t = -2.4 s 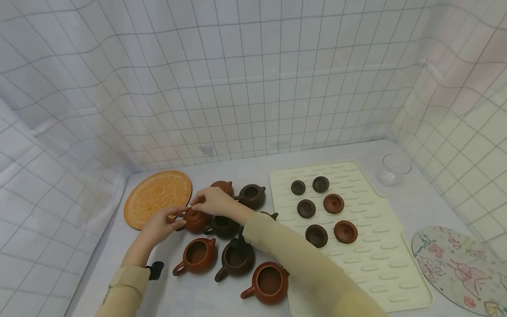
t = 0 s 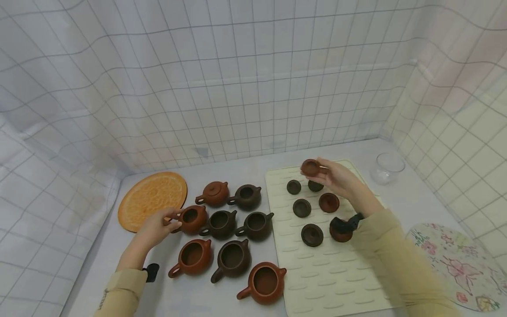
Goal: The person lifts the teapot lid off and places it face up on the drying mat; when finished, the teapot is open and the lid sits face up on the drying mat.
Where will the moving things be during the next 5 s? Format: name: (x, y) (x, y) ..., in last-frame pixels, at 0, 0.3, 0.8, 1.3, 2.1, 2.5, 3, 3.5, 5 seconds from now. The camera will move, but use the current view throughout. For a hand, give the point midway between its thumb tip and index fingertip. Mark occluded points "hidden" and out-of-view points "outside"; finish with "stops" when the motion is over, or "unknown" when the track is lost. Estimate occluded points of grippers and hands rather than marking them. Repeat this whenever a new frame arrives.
small reddish-brown clay teapot lid: (311, 167) (340, 167) (351, 179) (350, 183) stops
small reddish-brown clay teapot lid: (214, 188) (214, 188) (214, 188) (214, 188) (214, 188) (214, 188) (214, 188) (214, 188) (235, 174)
left hand: (176, 218) (175, 218) (175, 218) (175, 218) (175, 216) (180, 199) (192, 186) (197, 188) (199, 191)
right hand: (303, 160) (332, 161) (345, 172) (346, 176) (343, 170) (302, 162) (230, 169) (203, 180) (230, 173)

